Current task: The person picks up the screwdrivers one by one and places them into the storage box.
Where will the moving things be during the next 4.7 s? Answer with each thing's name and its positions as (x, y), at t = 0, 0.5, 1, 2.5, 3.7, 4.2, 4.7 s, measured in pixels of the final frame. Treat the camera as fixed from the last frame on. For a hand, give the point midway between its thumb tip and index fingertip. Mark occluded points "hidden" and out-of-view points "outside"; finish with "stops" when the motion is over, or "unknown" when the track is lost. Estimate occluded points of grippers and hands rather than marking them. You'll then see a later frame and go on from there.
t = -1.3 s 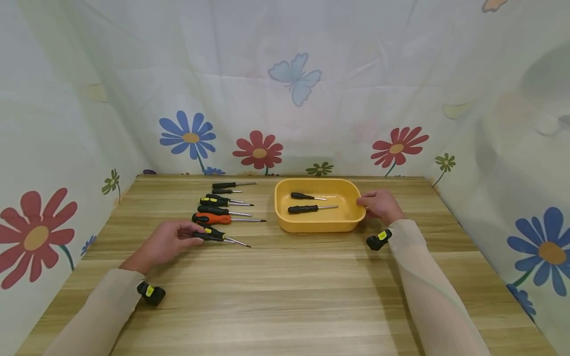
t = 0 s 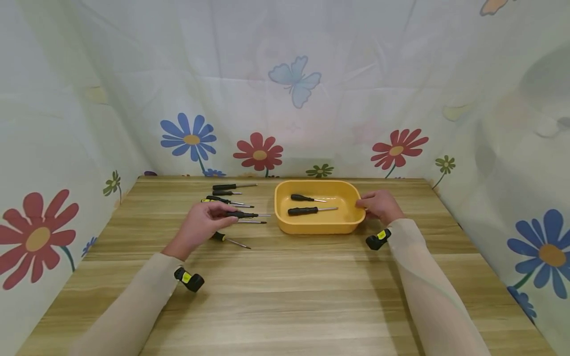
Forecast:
small black screwdriver: (247, 215) (264, 205) (284, 201) (310, 213) (313, 221) hidden hidden
left hand: (235, 215) (254, 205) (271, 200) (299, 211) (299, 216) (287, 208) (261, 212)

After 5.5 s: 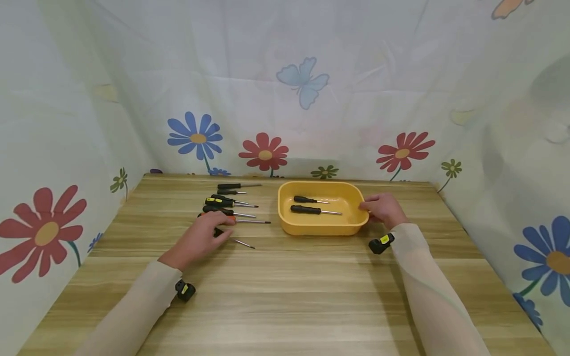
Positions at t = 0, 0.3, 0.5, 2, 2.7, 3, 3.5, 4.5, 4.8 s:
slim black and yellow screwdriver: (230, 237) (225, 237) (226, 237) (226, 234) (228, 232) (228, 233) (232, 230) (247, 219) (262, 211)
left hand: (231, 227) (219, 226) (211, 223) (202, 227) (207, 229) (208, 229) (213, 229) (224, 217) (237, 210)

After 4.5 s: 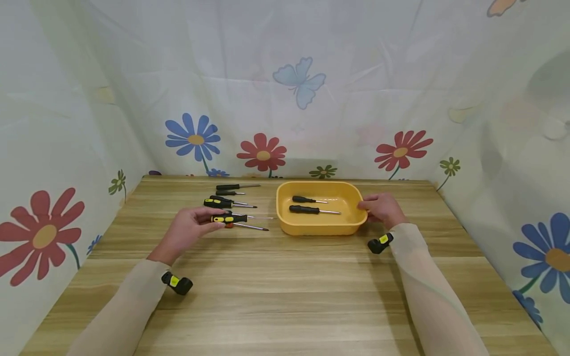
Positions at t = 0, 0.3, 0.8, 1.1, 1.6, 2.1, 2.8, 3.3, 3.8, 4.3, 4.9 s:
slim black and yellow screwdriver: (240, 219) (254, 210) (276, 202) (286, 203) (299, 204) (310, 210) (315, 212) (317, 217) stops
left hand: (223, 218) (235, 210) (257, 202) (267, 201) (283, 201) (293, 206) (299, 210) (294, 218) (294, 219) (292, 214) (272, 207)

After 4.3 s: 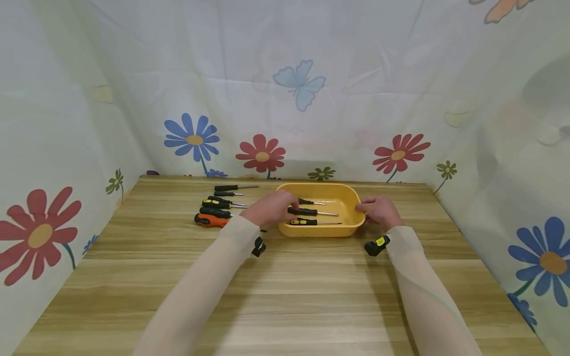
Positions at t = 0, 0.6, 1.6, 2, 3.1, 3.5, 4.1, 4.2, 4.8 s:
orange-handled screwdriver: (220, 222) (220, 222) (220, 222) (220, 222) (220, 222) (228, 224) (231, 225) stops
left hand: (291, 215) (271, 208) (244, 213) (224, 212) (207, 216) (205, 219) (207, 222) stops

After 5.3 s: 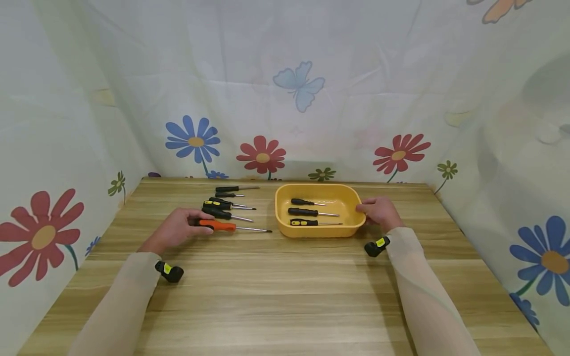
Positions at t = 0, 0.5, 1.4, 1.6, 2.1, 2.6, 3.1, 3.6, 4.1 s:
orange-handled screwdriver: (230, 227) (235, 216) (259, 210) (265, 208) (278, 206) (287, 204) (296, 206) (305, 204) (309, 205)
left hand: (211, 225) (212, 216) (238, 207) (242, 206) (255, 203) (263, 202) (274, 203) (284, 202) (291, 203)

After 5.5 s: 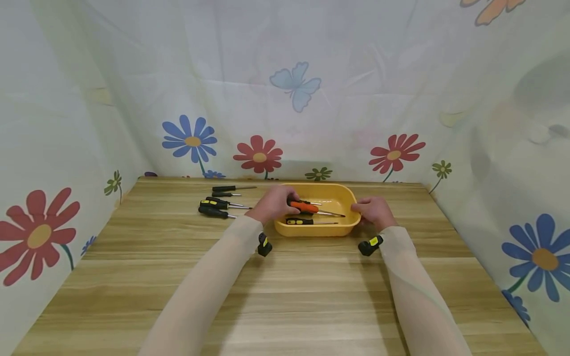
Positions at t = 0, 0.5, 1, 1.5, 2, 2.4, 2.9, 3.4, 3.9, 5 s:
left hand: (294, 208) (292, 212) (291, 214) (289, 215) (288, 212) (262, 190) (228, 198) (216, 207) (208, 210) (209, 214)

